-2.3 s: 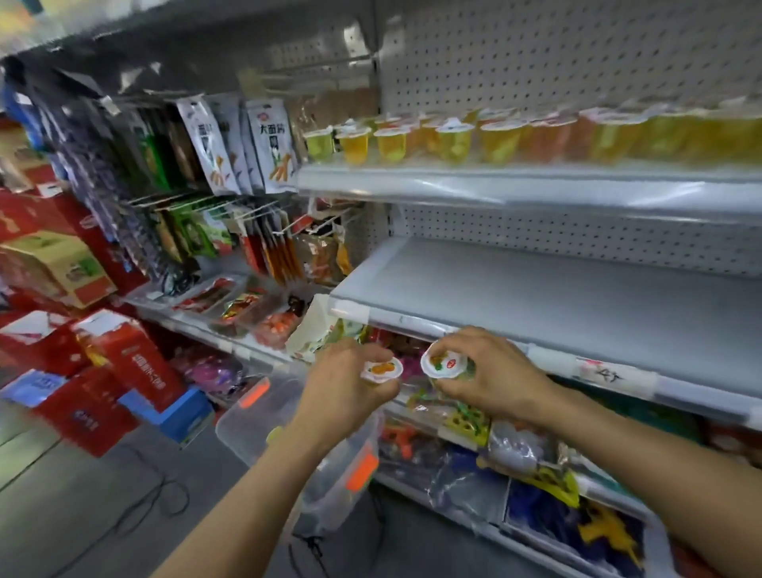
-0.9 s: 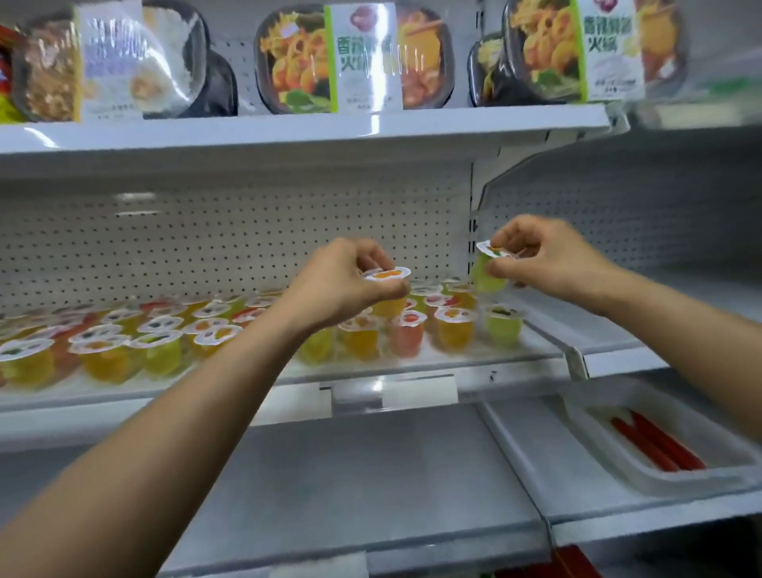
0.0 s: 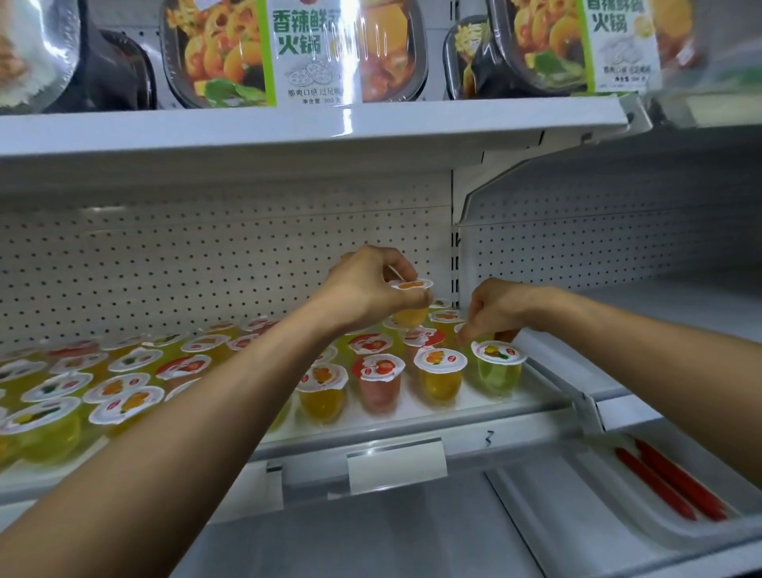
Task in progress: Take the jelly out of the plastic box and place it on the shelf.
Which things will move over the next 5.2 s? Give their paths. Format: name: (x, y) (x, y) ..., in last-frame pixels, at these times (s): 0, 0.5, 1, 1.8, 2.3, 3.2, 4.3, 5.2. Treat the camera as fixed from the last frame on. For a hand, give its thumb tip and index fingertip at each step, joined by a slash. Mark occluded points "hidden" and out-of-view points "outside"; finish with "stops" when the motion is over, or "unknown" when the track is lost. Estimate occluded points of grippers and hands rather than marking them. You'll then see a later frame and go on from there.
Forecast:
orange jelly cup: (411, 303) (441, 279) (478, 283) (468, 304) stops
left hand: (434, 294)/(417, 282) (472, 265)/(435, 259) (439, 282)/(439, 279) (434, 304)/(445, 301) (444, 277)/(435, 262) outside unknown
right hand: (451, 344)/(471, 324) (438, 299)/(431, 253) (464, 297)/(474, 266) (455, 320)/(461, 291) (482, 297)/(489, 275) outside outside outside

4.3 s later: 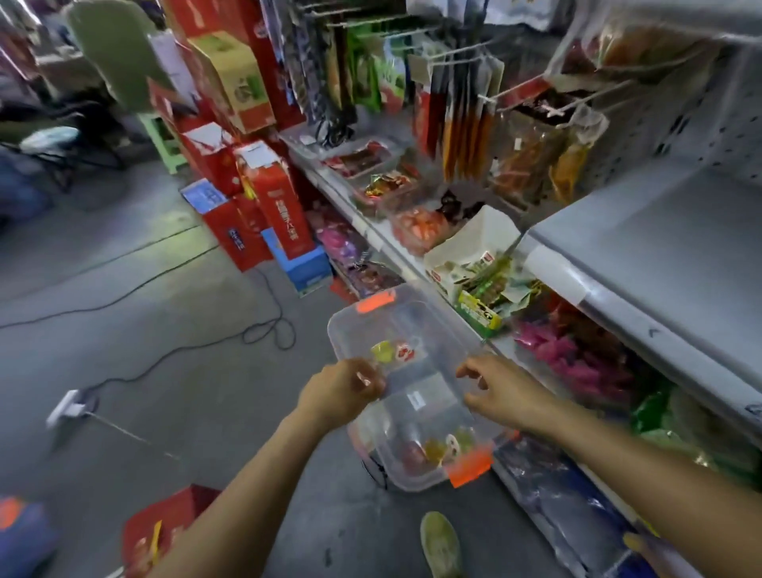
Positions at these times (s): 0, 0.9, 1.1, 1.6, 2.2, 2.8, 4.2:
pink jelly cup: (405, 352) (405, 352) (404, 364) (433, 384) (588, 477) hidden hidden
pink jelly cup: hidden hidden (366, 385) (407, 395) (511, 463) hidden hidden
left hand: (383, 385)/(377, 381) (377, 386)/(371, 378) (382, 391)/(378, 382) (406, 409)/(402, 386) (549, 484)/(496, 476) unknown
right hand: (460, 395)/(454, 373) (404, 360)/(391, 350) (405, 369)/(396, 366) (424, 405)/(426, 376) (561, 513)/(573, 484) unknown

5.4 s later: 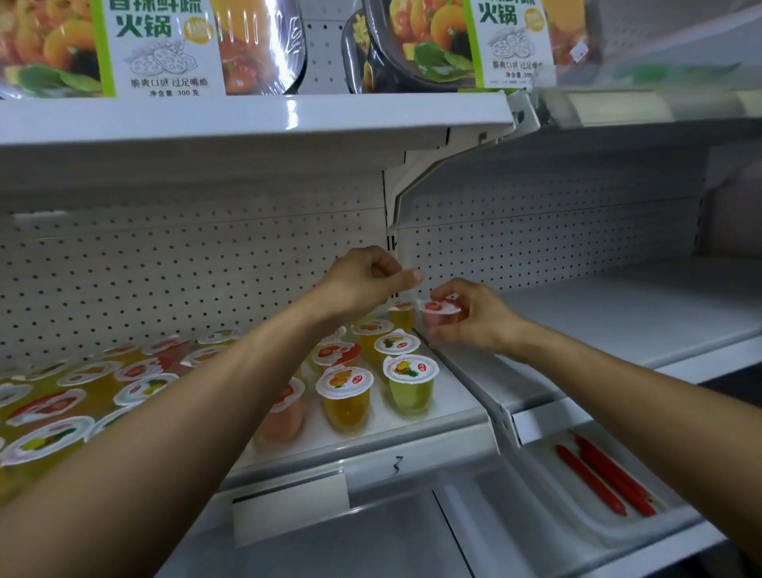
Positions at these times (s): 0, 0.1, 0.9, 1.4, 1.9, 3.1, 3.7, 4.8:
pink jelly cup: (439, 318) (437, 330) (428, 335) stops
left hand: (423, 270)/(404, 273) (412, 279)/(397, 281) (367, 313)/(354, 298) outside/(240, 543) outside unknown
right hand: (427, 332)/(429, 300) (424, 349)/(425, 314) (436, 341)/(433, 309) (441, 514)/(417, 462) outside outside outside unknown

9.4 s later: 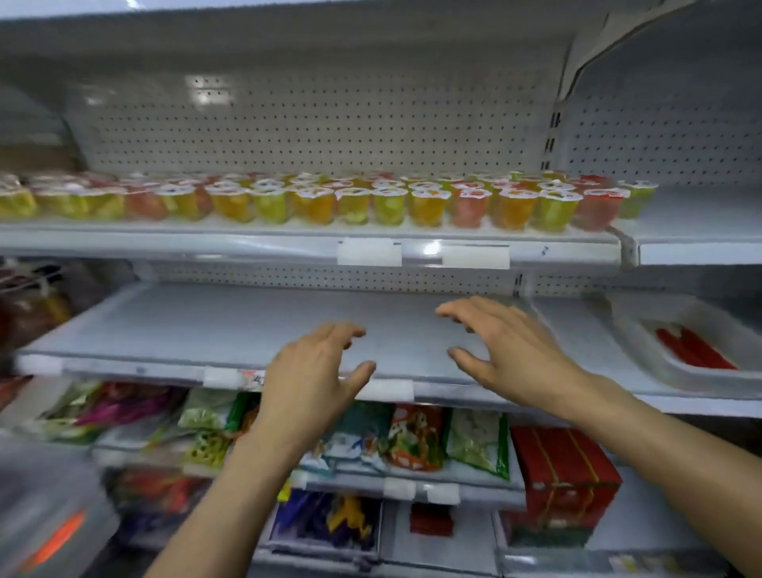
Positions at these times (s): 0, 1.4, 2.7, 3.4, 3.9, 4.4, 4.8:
orange jelly cup: hidden (13, 537) (29, 517) (22, 482) outside (123, 367) (318, 323)
green jelly cup: hidden outside outside outside outside (96, 375) (267, 332)
pink jelly cup: hidden hidden outside hidden hidden hidden (237, 333)
left hand: (376, 360)/(365, 326) outside outside outside outside (100, 371)/(107, 367) (273, 334)/(269, 320)
right hand: (445, 346)/(432, 303) (10, 529)/(14, 521) (13, 525)/(25, 520) (9, 486)/(22, 492) outside (118, 372)/(144, 359) (311, 322)/(331, 304)

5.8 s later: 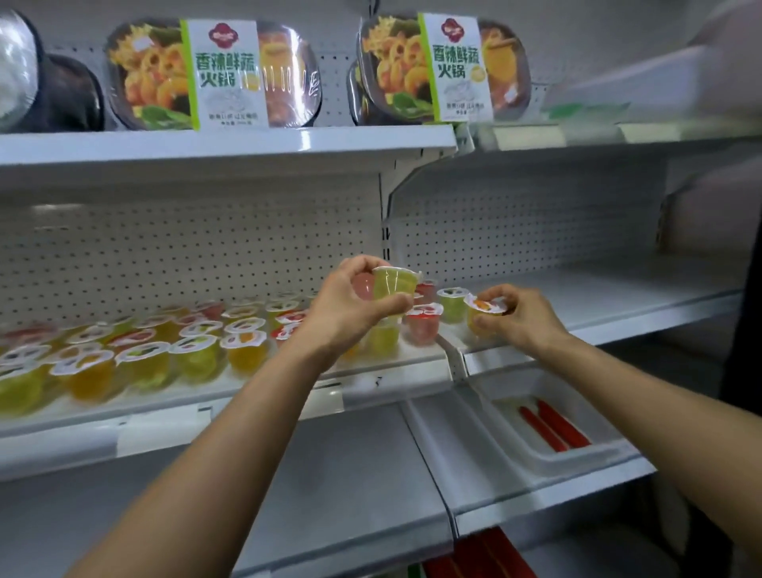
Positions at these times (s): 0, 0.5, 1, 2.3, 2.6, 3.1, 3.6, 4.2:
green jelly cup: (394, 287) (405, 274) (425, 264) (481, 291) stops
pink jelly cup: (364, 285) (379, 270) (405, 263) (414, 249) (446, 254) (502, 258) (510, 308) (514, 312)
left hand: (418, 299)/(397, 273) (423, 284)/(406, 261) (448, 276)/(432, 254) (414, 262)/(432, 226) (442, 264)/(454, 223) (443, 280)/(450, 253) (442, 309)/(445, 288) (403, 401)/(401, 362)
right hand: (473, 325)/(476, 302) (462, 320)/(464, 302) (426, 258)/(423, 248) (478, 267)/(476, 254) (435, 245)/(432, 251) (484, 258)/(495, 246) (496, 314)/(493, 298) (502, 360)/(494, 330)

